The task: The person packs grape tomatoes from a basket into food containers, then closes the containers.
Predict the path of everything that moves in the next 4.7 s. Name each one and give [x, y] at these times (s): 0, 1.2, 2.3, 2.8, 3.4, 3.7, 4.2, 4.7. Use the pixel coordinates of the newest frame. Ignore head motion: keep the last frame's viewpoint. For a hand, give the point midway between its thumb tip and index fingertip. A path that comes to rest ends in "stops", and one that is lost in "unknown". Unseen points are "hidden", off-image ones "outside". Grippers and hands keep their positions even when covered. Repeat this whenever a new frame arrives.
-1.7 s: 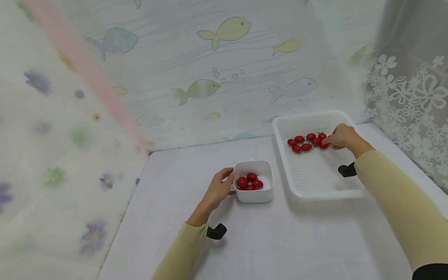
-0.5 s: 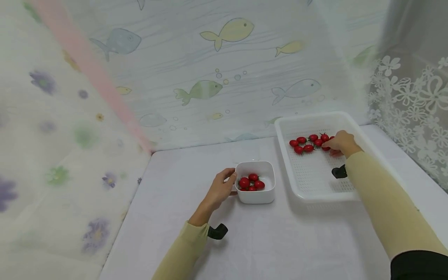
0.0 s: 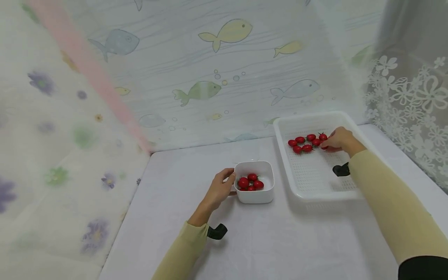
red grape tomato: [325, 146] [311, 144] [289, 158] [271, 169] [255, 175] [251, 174] stops
right hand: [323, 144] [309, 145] [287, 161] [269, 172] [251, 178] [249, 177] [249, 178] [252, 177]

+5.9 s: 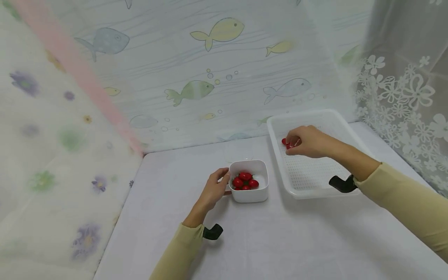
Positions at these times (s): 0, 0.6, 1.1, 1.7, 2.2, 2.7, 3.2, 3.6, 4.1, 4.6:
red grape tomato: [309, 141] [309, 141] [309, 141] [310, 143] [310, 146] [311, 148] [309, 142] [306, 138] [304, 138] [296, 146]
red grape tomato: [304, 136] [304, 136] [304, 136] [304, 136] [308, 140] [308, 142] stops
right hand: [284, 150] [307, 135] [310, 139] [309, 145] [310, 148] [310, 149] [308, 143] [305, 140] [301, 141] [291, 149]

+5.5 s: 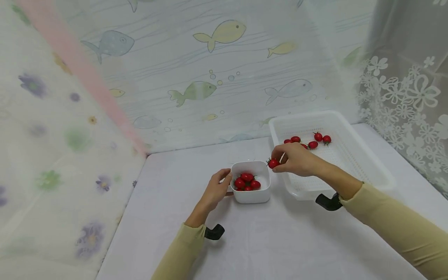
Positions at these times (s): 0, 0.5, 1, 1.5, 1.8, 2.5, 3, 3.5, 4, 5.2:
red grape tomato: [273, 163] [254, 176] [250, 181] [250, 184] hidden hidden hidden hidden hidden hidden
right hand: [271, 167] [252, 178] [244, 180] [240, 180] [244, 180] [268, 178] [291, 163] [310, 148] [317, 142] [311, 148]

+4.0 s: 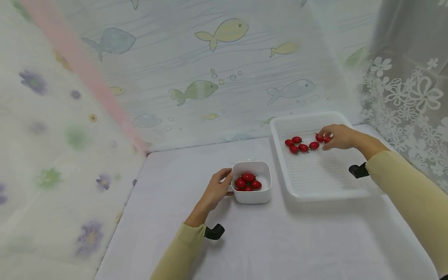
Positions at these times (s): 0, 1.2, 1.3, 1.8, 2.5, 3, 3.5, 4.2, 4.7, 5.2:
red grape tomato: [314, 145] [314, 147] [314, 147] [313, 147] [312, 141] [309, 141] [309, 143] [305, 153] [295, 158] [281, 168]
right hand: [319, 143] [312, 149] [313, 149] [312, 149] [311, 143] [307, 143] [304, 146] [300, 156] [292, 162] [278, 172]

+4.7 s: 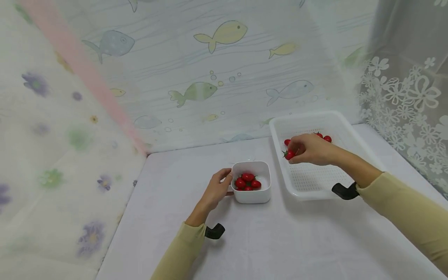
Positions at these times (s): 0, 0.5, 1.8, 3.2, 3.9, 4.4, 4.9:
red grape tomato: [289, 155] [275, 165] [249, 182] [257, 186] stops
right hand: [286, 159] [273, 169] [240, 180] [279, 168] [303, 144] [305, 136] [304, 142]

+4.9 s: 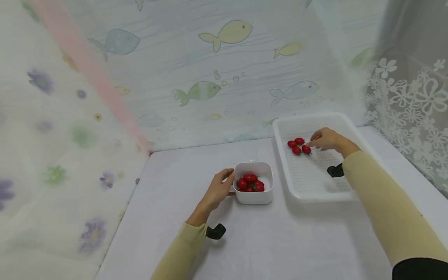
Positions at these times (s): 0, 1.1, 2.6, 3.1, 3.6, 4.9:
red grape tomato: [306, 149] [305, 149] [307, 137] [305, 137] [301, 142] [265, 163]
right hand: [307, 143] [305, 149] [306, 138] [303, 140] [300, 145] [264, 166]

